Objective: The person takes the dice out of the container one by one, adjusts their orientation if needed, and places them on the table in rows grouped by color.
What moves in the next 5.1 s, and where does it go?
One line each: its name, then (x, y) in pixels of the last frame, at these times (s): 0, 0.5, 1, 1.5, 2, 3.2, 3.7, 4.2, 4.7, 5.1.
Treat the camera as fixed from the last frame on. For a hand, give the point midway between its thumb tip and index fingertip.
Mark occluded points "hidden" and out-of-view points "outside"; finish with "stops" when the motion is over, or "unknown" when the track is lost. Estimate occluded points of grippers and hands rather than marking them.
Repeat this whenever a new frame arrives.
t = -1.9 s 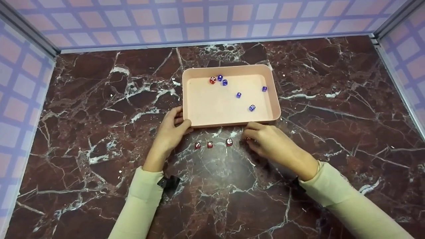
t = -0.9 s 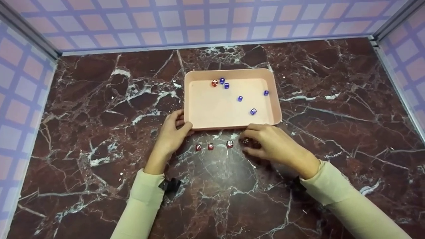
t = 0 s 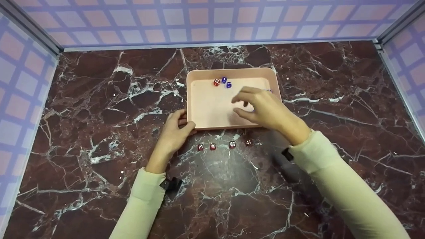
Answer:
right hand: (231, 104) (223, 89) (218, 85) (216, 82) (215, 87) (258, 116) (261, 116) stops

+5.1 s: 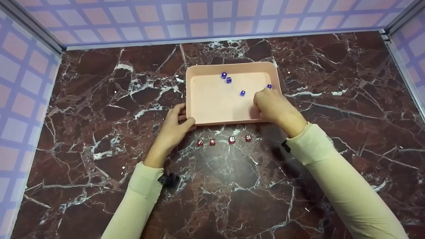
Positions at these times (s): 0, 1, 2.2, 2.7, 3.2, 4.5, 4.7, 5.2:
right hand: (261, 109) (258, 106) (258, 135) (255, 136) (254, 138) (265, 98) stops

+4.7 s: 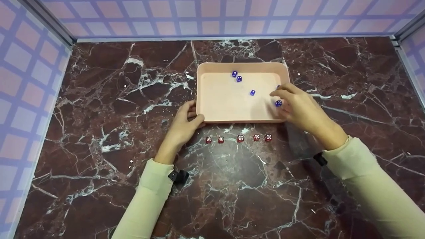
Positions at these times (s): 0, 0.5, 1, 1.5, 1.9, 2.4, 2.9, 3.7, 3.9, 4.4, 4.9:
blue die: (278, 103) (277, 104) (277, 105) (275, 108) (270, 107) (247, 114) (221, 122) hidden hidden hidden (209, 152)
right hand: (273, 99) (274, 101) (275, 102) (275, 106) (269, 108) (249, 106) (217, 121) (206, 142) (204, 146) (204, 148) (205, 149)

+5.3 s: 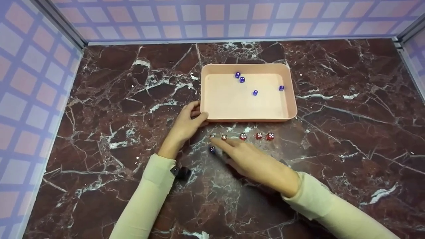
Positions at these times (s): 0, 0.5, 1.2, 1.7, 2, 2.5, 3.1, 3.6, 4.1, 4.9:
blue die: (281, 88) (281, 88) (281, 88) hidden hidden hidden (272, 97) (266, 101) (255, 115) hidden
right hand: (215, 146) (249, 129) (278, 91) (274, 87) (275, 85) (274, 84) (271, 93) (265, 99) (249, 115) (220, 150)

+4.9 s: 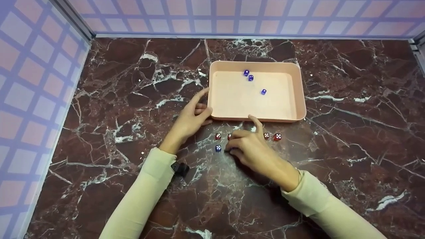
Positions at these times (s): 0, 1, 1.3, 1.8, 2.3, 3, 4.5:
right hand: (226, 149) (228, 140) (232, 121) (245, 87) (249, 78) (246, 79) (267, 110)

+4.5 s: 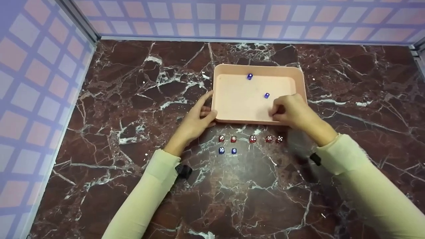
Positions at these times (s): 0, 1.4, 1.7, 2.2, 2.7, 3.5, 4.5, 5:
blue die: hidden hidden (276, 112) (269, 111) (261, 142) hidden (255, 152) (255, 152)
right hand: (270, 113) (271, 113) (271, 106) (265, 109) (256, 141) (251, 148) (252, 148) (252, 135)

